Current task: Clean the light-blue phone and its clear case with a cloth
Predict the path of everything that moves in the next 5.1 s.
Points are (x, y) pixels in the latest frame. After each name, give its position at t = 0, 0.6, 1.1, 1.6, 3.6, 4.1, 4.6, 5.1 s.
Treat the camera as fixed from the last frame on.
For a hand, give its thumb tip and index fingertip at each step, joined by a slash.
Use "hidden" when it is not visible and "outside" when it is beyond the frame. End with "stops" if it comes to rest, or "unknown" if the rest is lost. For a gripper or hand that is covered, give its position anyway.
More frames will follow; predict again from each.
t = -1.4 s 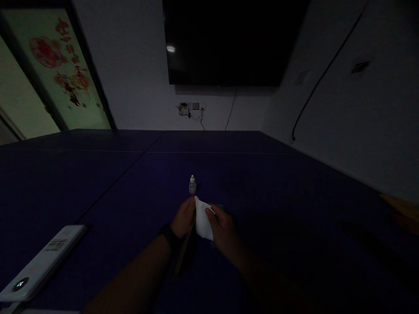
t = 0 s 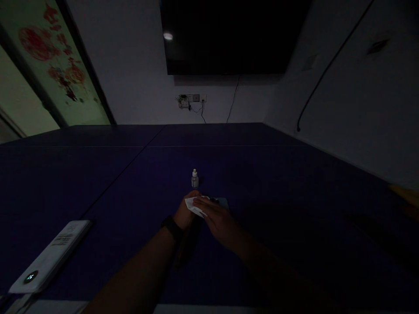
white cloth: (195, 206) (191, 212) (186, 232) (186, 226) (191, 214) (191, 210) (190, 227) (187, 247)
clear patterned phone case: hidden (187, 236) (188, 244) (188, 242) hidden (190, 234) (188, 245) (195, 206)
right hand: (203, 216)/(188, 206) (200, 222)/(185, 211) (197, 243)/(181, 235) (199, 243)/(182, 232) (201, 220)/(186, 212) (202, 220)/(186, 209) (202, 234)/(184, 227) (201, 246)/(182, 240)

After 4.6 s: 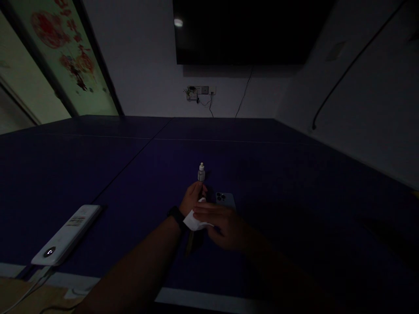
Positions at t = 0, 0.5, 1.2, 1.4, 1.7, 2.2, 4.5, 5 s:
white cloth: (195, 219) (192, 238) (190, 248) (195, 215) (191, 227) (195, 207) (213, 194) (223, 184)
clear patterned phone case: (192, 235) (201, 200) (201, 200) (194, 232) (193, 242) (193, 226) (204, 195) (215, 205)
left hand: (204, 180)/(205, 192) (204, 179)/(206, 191) (203, 179)/(206, 190) (204, 179)/(205, 191) (203, 178)/(205, 190) (204, 180)/(204, 191) (211, 192)/(205, 177) (227, 226)/(219, 192)
right hand: (207, 227)/(190, 218) (206, 238)/(187, 231) (206, 248)/(184, 242) (207, 230)/(191, 220) (203, 242)/(184, 233) (208, 218)/(192, 206) (213, 203)/(208, 200) (231, 192)/(221, 179)

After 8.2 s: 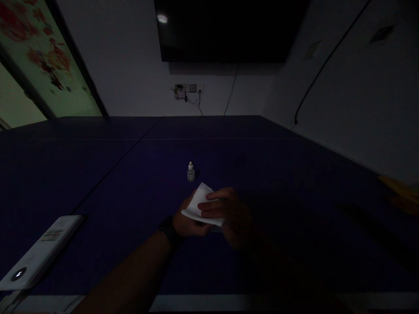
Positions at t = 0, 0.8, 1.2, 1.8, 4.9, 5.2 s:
white cloth: (200, 205) (199, 188) (204, 190) (202, 202) (186, 214) (189, 204)
clear patterned phone case: hidden (204, 209) (204, 209) hidden hidden (187, 186)
left hand: (212, 230)/(212, 203) (213, 228)/(210, 193) (213, 228)/(210, 193) (214, 227)/(214, 201) unknown
right hand: (219, 222)/(200, 218) (216, 198)/(200, 193) (219, 200)/(203, 194) (221, 216)/(201, 212) (201, 228)/(183, 222) (203, 222)/(187, 219)

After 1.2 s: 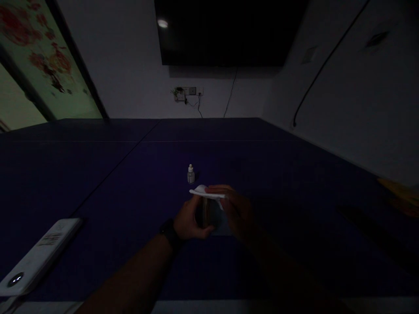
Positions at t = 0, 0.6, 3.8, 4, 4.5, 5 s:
white cloth: (204, 193) (202, 205) (186, 217) (189, 207) (233, 179) (230, 179)
clear patterned phone case: (205, 212) hidden hidden (188, 188) (185, 203) (182, 201)
left hand: (213, 231)/(211, 195) (214, 230)/(214, 204) unknown
right hand: (220, 203)/(203, 197) (222, 219)/(202, 215) (202, 231)/(184, 225) (204, 225)/(187, 222) (241, 171)/(234, 176) (234, 171)/(235, 170)

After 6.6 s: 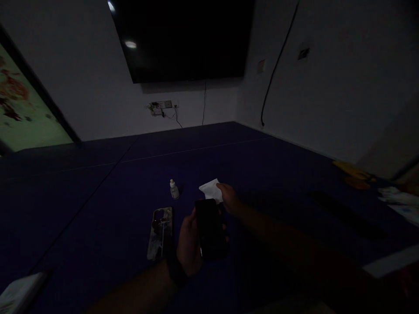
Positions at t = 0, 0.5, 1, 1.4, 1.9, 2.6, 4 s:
white cloth: (211, 190) (199, 201) (198, 215) (201, 209) (220, 197) (203, 211) (199, 213)
right hand: (213, 182)/(212, 182) (207, 210)/(196, 203) (203, 224)/(188, 220) (206, 222)/(192, 219) (223, 191)/(216, 198) (212, 219)/(199, 217) (206, 223)/(194, 217)

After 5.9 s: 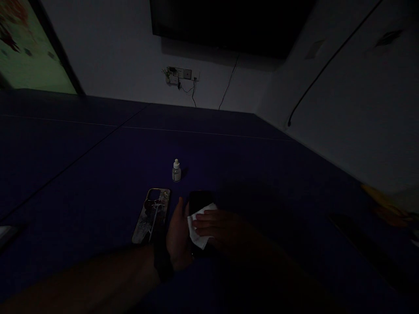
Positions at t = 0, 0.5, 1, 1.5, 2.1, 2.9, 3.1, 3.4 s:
white cloth: (200, 226) (224, 196) (204, 208) (201, 224) (204, 212) (198, 241) (205, 227) (207, 230)
left hand: (188, 196)/(203, 202) (187, 195)/(208, 199) (188, 194)/(208, 196) (190, 194)/(208, 203) (190, 194)/(210, 199) (191, 196)/(209, 209) (189, 195)/(210, 203) (190, 195)/(213, 205)
right hand: (204, 238)/(190, 231) (227, 198)/(214, 194) (214, 226)/(199, 214) (212, 239)/(196, 227) (216, 230)/(199, 219) (208, 265)/(190, 251) (212, 248)/(194, 240) (213, 248)/(195, 241)

